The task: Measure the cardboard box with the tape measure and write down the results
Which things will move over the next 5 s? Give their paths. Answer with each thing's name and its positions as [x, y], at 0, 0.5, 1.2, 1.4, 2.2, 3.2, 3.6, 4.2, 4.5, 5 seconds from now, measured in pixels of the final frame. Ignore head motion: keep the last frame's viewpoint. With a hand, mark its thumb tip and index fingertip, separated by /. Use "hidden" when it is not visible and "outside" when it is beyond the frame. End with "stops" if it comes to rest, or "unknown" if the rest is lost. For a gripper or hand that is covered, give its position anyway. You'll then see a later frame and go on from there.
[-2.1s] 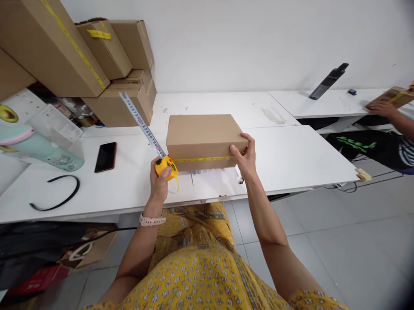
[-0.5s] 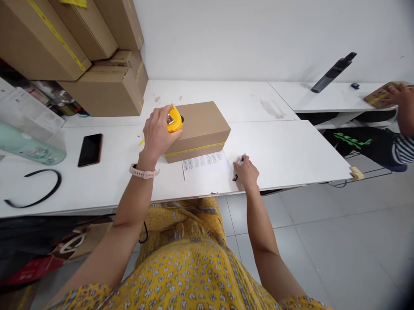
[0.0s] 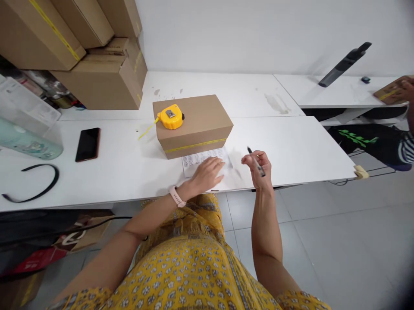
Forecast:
pen with black cap: [256, 162] [243, 164] [239, 160] [239, 160] [239, 159] [240, 159] stops
left hand: [221, 173]/[223, 163] [221, 193]/[221, 171] stops
right hand: [248, 156]/[251, 156] [221, 158]/[223, 163] [221, 158]/[225, 164] [221, 158]/[225, 164] [221, 158]/[226, 164] [223, 158]/[227, 164] stops

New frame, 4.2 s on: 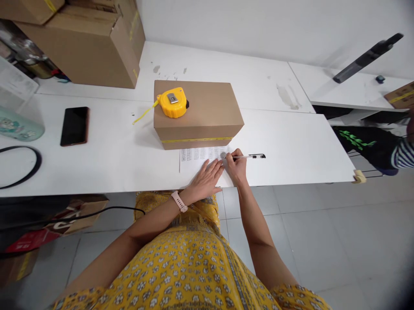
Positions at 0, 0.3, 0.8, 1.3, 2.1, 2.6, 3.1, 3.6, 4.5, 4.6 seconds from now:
yellow tape measure: [173, 102] [173, 102] [173, 102] [173, 102] [173, 102] [177, 103] [203, 182] [113, 103] [139, 108] [137, 105]
pen with black cap: [248, 156] [248, 156] [250, 157] [252, 157] [254, 167] [242, 175] stops
left hand: [222, 189]/[223, 167] [221, 189]/[223, 167] [222, 189]/[224, 167] [222, 188]/[224, 166] [222, 189]/[225, 168] [185, 113]/[177, 90] [210, 198]/[205, 168] [106, 94]/[105, 97] [128, 96]/[129, 105] [126, 92]/[129, 102]
right hand: [228, 154]/[232, 160] [229, 153]/[232, 159] [231, 154]/[233, 159] [230, 153]/[233, 159] [248, 154]/[245, 150] [257, 157]/[251, 149] [223, 179]/[211, 174] [280, 108]/[277, 120] [232, 103]/[231, 111] [231, 103]/[231, 112]

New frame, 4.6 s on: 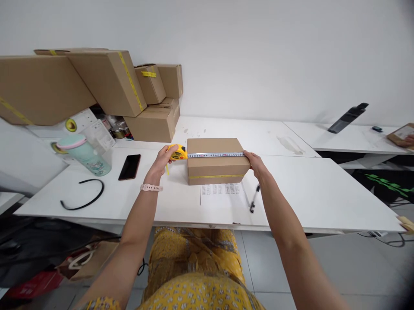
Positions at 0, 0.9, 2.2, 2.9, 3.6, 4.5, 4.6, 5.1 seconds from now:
yellow tape measure: [178, 152] [178, 153] [233, 183] [188, 181] [221, 193] [223, 196] stops
left hand: [179, 146]/[177, 151] [179, 146]/[180, 151] [241, 172]/[234, 176] [195, 176]/[188, 172] [229, 193]/[223, 185] [229, 204]/[223, 190] stops
right hand: [243, 151]/[243, 156] [243, 151]/[250, 157] [218, 136]/[221, 141] [250, 151]/[245, 152] [239, 132]/[232, 127] [234, 138]/[224, 133] stops

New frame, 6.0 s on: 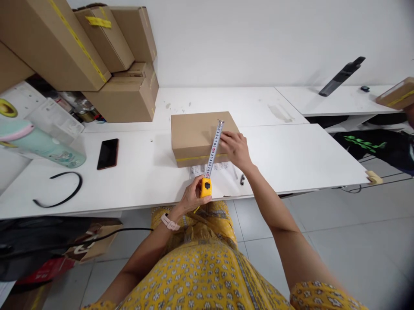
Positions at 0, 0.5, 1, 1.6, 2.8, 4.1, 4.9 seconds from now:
yellow tape measure: [206, 188] [208, 207] [188, 146] [191, 132] stops
pen with black cap: [243, 179] [243, 179] [246, 166] [254, 163] [212, 178] [214, 174] [214, 174]
left hand: [211, 198]/[207, 178] [213, 221]/[206, 188] [196, 160]/[184, 137] [203, 172]/[205, 166] [204, 201]/[199, 184] stops
right hand: [222, 142]/[219, 135] [240, 170]/[234, 167] [246, 168]/[249, 165] [252, 170]/[251, 163] [194, 174]/[198, 174] [195, 174]/[200, 177] [195, 174]/[200, 177]

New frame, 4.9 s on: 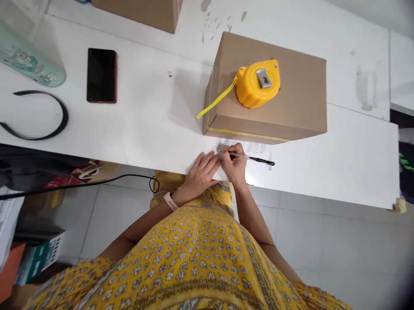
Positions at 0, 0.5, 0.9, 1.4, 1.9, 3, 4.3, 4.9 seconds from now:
pen with black cap: [250, 158] [250, 157] [251, 157] [250, 157] [250, 156] [251, 155] [251, 155] [269, 174]
right hand: [223, 148]/[228, 155] [224, 149]/[228, 155] [224, 149]/[229, 155] [224, 149]/[229, 155] [224, 149]/[229, 155] [225, 149]/[230, 155] [227, 149]/[230, 154] [256, 152]/[257, 156]

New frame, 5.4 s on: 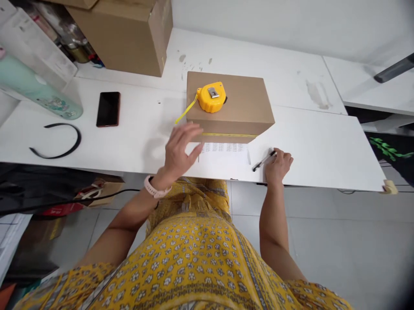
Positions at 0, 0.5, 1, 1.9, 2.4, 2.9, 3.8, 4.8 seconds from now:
yellow tape measure: [212, 97] [221, 102] [232, 123] [170, 93] [167, 83] [165, 81] [214, 170] [236, 141]
left hand: [205, 144]/[204, 132] [226, 114]/[221, 94] [241, 121]/[233, 115] [167, 79]/[170, 89] [166, 68]/[170, 81] [163, 65]/[169, 80] [219, 174]/[219, 152] [258, 133]/[245, 135]
right hand: [277, 160]/[271, 153] [284, 158]/[281, 151] [270, 122]/[249, 130] [263, 92]/[258, 103] [261, 94]/[258, 106] [260, 94]/[261, 107] [260, 70]/[253, 86] [233, 65]/[236, 76]

